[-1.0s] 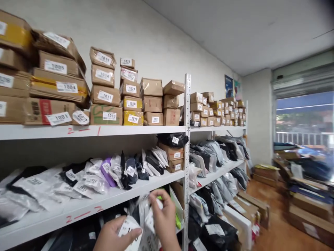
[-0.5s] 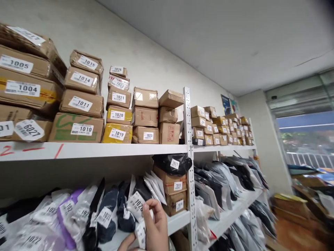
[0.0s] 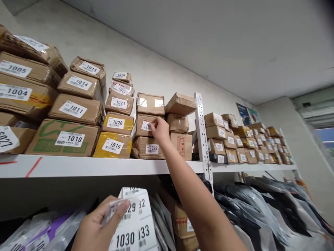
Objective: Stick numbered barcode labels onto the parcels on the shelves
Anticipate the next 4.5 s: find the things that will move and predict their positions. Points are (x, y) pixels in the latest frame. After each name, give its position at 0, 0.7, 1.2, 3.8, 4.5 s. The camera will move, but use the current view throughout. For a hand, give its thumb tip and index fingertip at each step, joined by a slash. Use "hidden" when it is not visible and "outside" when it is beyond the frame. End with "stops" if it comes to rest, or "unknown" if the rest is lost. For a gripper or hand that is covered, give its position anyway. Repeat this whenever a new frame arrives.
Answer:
strip of barcode labels: hidden (135, 219) (128, 202) (189, 231) (186, 200)
barcode label 1029: hidden (138, 174) (137, 157) (152, 107) (152, 107)
barcode label 1030: hidden (138, 194) (135, 174) (181, 150) (183, 151)
barcode label 1031: hidden (137, 221) (133, 195) (179, 199) (178, 163)
barcode label 1032: hidden outside (126, 222) (188, 222) (183, 179)
barcode label 1042: hidden hidden hidden (196, 249) (185, 197)
right hand: (151, 123)/(152, 120) (137, 169)/(140, 167) (137, 147)/(137, 150) (182, 148)/(185, 149) (184, 161)/(185, 160)

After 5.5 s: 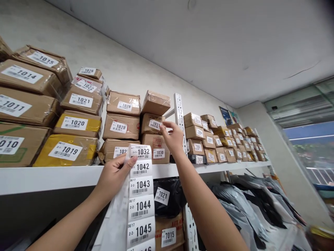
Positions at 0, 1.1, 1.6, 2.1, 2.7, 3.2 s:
strip of barcode labels: (140, 199) (133, 191) (126, 193) (129, 194) (132, 195) (127, 219)
flat brown cardboard box: (156, 104) (156, 104) (156, 104) (156, 104) (171, 98) (175, 123)
barcode label 1032: (141, 151) (160, 100) (161, 99) (161, 100) (176, 99) hidden
barcode label 1042: (141, 168) (140, 154) (134, 162) (136, 164) (138, 167) (135, 184)
barcode label 1043: (141, 186) (137, 171) (130, 182) (132, 184) (134, 188) (129, 215)
barcode label 1044: (141, 207) (134, 192) (125, 204) (127, 207) (129, 212) (121, 250)
barcode label 1045: (141, 231) (131, 214) hidden hidden hidden hidden
left hand: (137, 158)/(133, 170) (138, 159)/(131, 166) (131, 167)/(124, 173) unknown
right hand: (159, 128)/(158, 125) (164, 98)/(166, 90) (162, 102)/(163, 93) (160, 113)/(161, 97) (182, 104)/(177, 88) (194, 160)/(178, 153)

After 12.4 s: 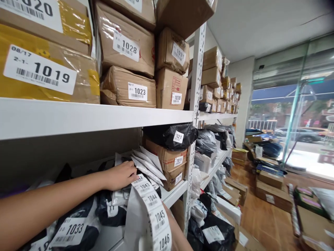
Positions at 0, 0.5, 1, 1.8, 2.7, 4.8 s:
strip of barcode labels: (154, 215) (155, 233) (174, 240) (155, 218) (149, 199) (165, 208)
barcode label 1043: (145, 187) (147, 196) (171, 219) (158, 197) (145, 181) hidden
barcode label 1044: (152, 200) (153, 212) (175, 246) (154, 218) (149, 194) (167, 197)
barcode label 1045: (159, 219) (157, 236) outside (151, 239) (149, 210) hidden
barcode label 1046: (164, 241) outside hidden hidden hidden hidden
black plastic mailer bag: (128, 187) (137, 187) (138, 188) (136, 185) stops
white plastic mailer bag: (146, 171) (146, 171) (146, 171) (149, 174) (151, 169) (156, 175)
left hand: (138, 174)/(133, 179) (137, 178)/(132, 180) (137, 173)/(132, 170) (139, 170)/(142, 173) (147, 174)/(143, 177) (155, 172)/(156, 174)
right hand: (150, 198)/(148, 205) (145, 233)/(149, 229) (165, 207)/(166, 209) (161, 197)/(161, 202) (150, 172)/(153, 189) (170, 199)/(163, 200)

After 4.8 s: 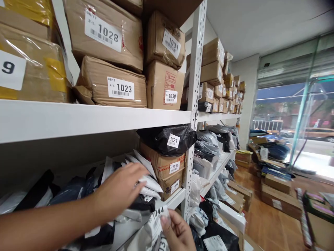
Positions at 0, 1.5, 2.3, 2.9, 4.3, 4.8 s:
strip of barcode labels: (156, 227) (147, 205) (165, 213) (143, 199) hidden hidden
barcode label 1044: (160, 212) (145, 178) (141, 181) (141, 181) (141, 181) hidden
barcode label 1045: hidden (146, 193) (158, 196) (140, 177) hidden hidden
barcode label 1046: hidden hidden (169, 216) (141, 190) hidden hidden
white plastic mailer bag: (146, 187) hidden (141, 183) (131, 187) (144, 186) (143, 189)
left hand: (145, 183)/(148, 184) (146, 177)/(142, 178) (132, 164)/(135, 166) (146, 172)/(143, 174) (139, 171)/(143, 175) (135, 181)/(145, 184)
right hand: (162, 216)/(155, 216) (148, 175)/(151, 188) (164, 196)/(167, 203) (143, 173)/(140, 170) unknown

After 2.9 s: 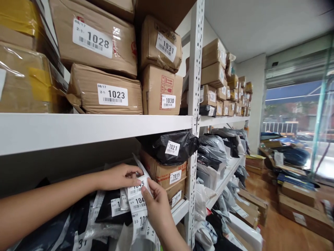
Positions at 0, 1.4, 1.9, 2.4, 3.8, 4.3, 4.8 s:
strip of barcode labels: (139, 213) hidden hidden (147, 205) (148, 215) (152, 219) (155, 223)
barcode label 1046: (138, 203) hidden hidden (145, 194) (142, 190) (144, 194) (146, 194)
white plastic mailer bag: (127, 199) (142, 197) (141, 201) (130, 199) (131, 204) stops
left hand: (143, 182)/(141, 183) (138, 179)/(142, 185) (133, 192)/(143, 194) (141, 179)/(142, 192) (145, 185)/(141, 186) (145, 189)/(143, 189) (147, 189)/(144, 190)

